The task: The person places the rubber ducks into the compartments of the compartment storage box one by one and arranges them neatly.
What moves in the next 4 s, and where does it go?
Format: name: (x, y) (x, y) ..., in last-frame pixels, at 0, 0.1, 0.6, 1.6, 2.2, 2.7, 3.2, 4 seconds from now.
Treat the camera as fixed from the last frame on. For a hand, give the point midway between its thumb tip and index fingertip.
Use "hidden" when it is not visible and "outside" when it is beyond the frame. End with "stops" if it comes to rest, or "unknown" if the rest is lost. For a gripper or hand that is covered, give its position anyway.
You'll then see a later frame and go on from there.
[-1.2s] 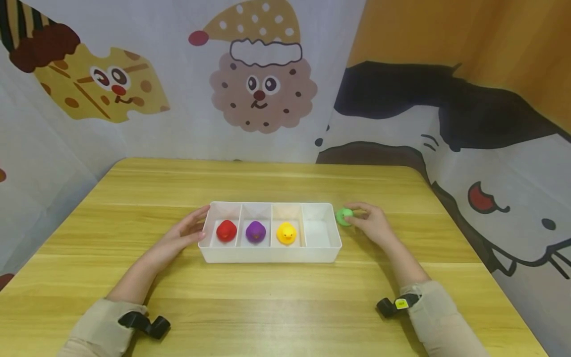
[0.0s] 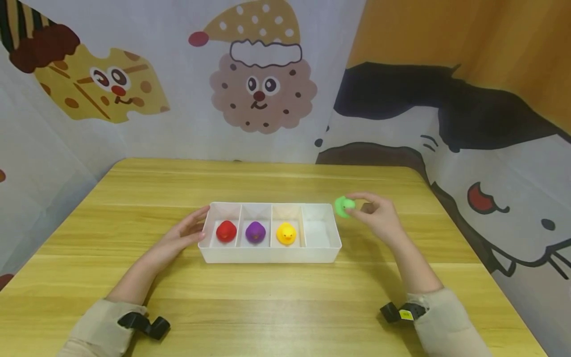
green rubber duck: (344, 206) (342, 207) (331, 214) (318, 228) (314, 233) stops
right hand: (348, 204) (347, 205) (335, 214) (321, 228) (317, 231) (317, 232) stops

